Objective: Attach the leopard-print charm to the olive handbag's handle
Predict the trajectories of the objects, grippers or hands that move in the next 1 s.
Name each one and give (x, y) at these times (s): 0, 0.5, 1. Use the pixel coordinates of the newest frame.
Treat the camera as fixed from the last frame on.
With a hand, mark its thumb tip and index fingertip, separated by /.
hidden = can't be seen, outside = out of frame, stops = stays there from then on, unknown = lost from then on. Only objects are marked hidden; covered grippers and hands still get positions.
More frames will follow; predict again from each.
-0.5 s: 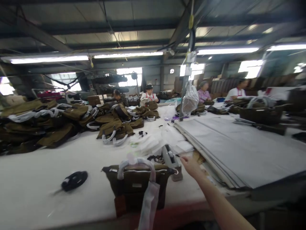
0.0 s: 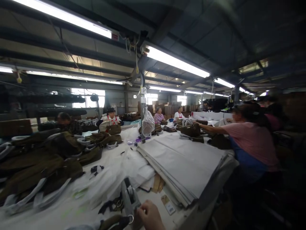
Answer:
right hand: (140, 210)/(138, 215) outside outside

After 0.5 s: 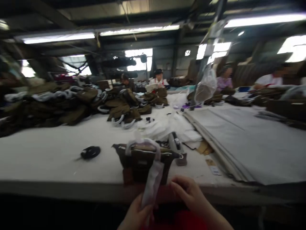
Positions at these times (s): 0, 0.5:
right hand: (170, 182)/(170, 190) (148, 201)/(154, 214)

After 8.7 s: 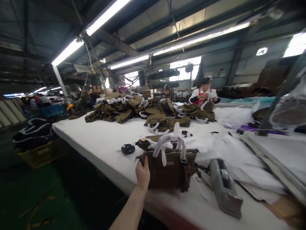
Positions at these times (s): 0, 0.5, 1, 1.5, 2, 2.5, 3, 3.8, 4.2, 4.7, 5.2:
olive handbag with white-wrapped handles: (167, 170) (180, 186) (177, 185) (188, 183) stops
leopard-print charm: (190, 171) (190, 171) (190, 171) (190, 171) (190, 171) (190, 171) (190, 171) (190, 171) (190, 171) (213, 202) (212, 210)
left hand: (146, 156)/(147, 158) (156, 164)/(156, 163) (155, 166)/(155, 165) (159, 178)/(152, 168) outside outside outside outside outside (209, 194)/(207, 196) (208, 198)/(211, 198)

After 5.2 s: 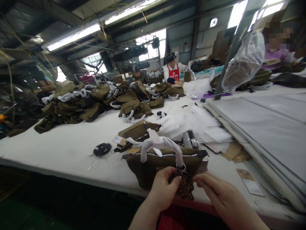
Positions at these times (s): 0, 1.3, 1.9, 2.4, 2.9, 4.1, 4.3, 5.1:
left hand: (180, 179)/(183, 176) (180, 180)/(182, 176) (183, 173)/(182, 177) (183, 177)/(177, 178) (175, 166)/(177, 173) (170, 178)/(177, 179) (178, 181)/(187, 184) (176, 177)/(180, 174)
right hand: (199, 184)/(192, 184) (190, 180)/(184, 184) (188, 179)/(188, 189) (188, 183)/(182, 179) (186, 179)/(183, 185) (182, 175)/(181, 178) (183, 178)/(182, 183) (180, 169)/(182, 176)

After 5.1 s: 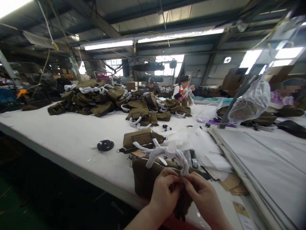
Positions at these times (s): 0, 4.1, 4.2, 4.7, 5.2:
leopard-print charm: (184, 199) (187, 208) (187, 208) (186, 204) (191, 198)
white wrapping sheet: hidden outside outside outside (158, 225)
left hand: (178, 186)/(182, 184) outside/(169, 228) outside/(160, 223) (132, 228)/(140, 213) (151, 214)/(162, 209)
right hand: (184, 179)/(184, 187) outside/(190, 215) (194, 223)/(194, 209) (183, 204)/(192, 197) (196, 196)/(195, 199)

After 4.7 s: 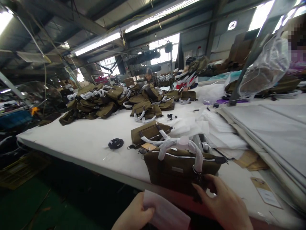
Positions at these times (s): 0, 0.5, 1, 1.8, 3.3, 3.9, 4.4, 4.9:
leopard-print charm: (199, 186) (203, 180) (205, 185) (201, 194) hidden hidden hidden hidden
white wrapping sheet: (166, 212) (174, 207) (203, 207) (199, 201) (197, 180) (191, 215) (195, 191) (192, 184)
left hand: (151, 212)/(157, 199) (165, 198)/(176, 193) (200, 179)/(201, 174) (206, 187)/(205, 178) (195, 185)/(197, 182) (199, 188)/(196, 185) (200, 183)/(198, 187) (195, 182)/(195, 185)
right hand: (196, 186)/(205, 179) (209, 177)/(208, 180) (211, 188)/(210, 184) (206, 186)/(206, 188) (190, 180)/(190, 181) (197, 177)/(196, 189) (201, 176)/(203, 191) (214, 156)/(214, 162)

